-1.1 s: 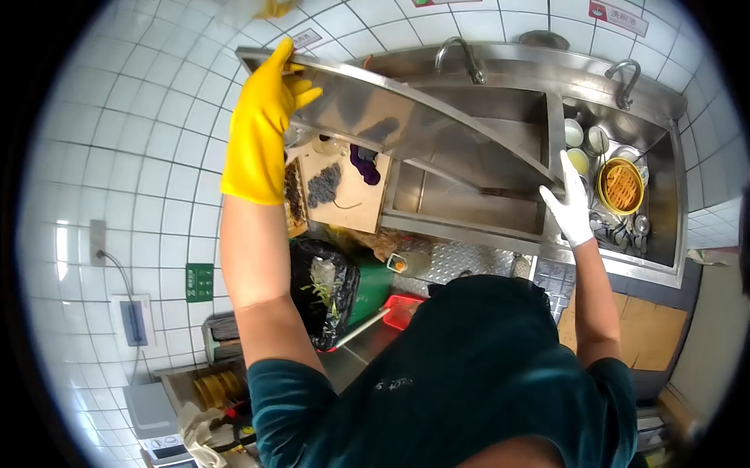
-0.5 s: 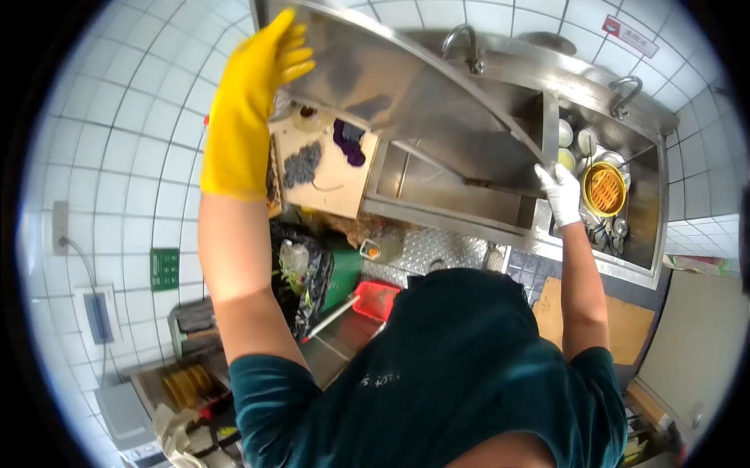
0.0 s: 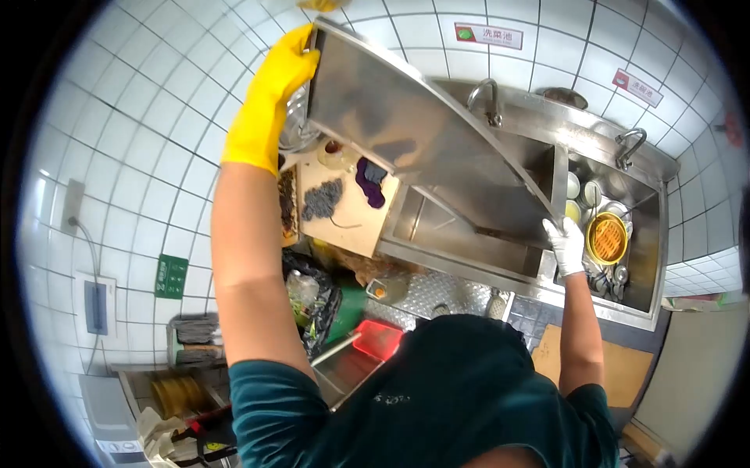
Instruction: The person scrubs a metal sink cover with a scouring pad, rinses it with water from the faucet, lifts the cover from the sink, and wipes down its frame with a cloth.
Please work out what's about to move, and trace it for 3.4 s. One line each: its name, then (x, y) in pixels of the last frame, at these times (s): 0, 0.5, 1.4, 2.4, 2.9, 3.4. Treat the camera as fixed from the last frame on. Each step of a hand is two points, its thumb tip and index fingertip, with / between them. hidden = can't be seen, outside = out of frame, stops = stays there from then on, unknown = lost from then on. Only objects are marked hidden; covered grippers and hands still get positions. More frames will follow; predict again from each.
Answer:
stainless steel sink cover: (422, 138) (409, 145) (404, 155) (400, 176) (449, 165) (436, 169)
purple cloth: (370, 184) (370, 184) (414, 225) (320, 49) (448, 129) (553, 241)
left hand: (315, 49)/(325, 21) (304, 61)/(307, 48) (295, 70)/(301, 55) (318, 58)/(320, 39) (289, 66)/(297, 50) (301, 47)/(305, 38)
right hand: (546, 225)/(558, 219) (408, 241)/(404, 216) (424, 214)/(424, 215) (286, 86)/(306, 67) (390, 129)/(390, 120) (546, 252)/(552, 249)

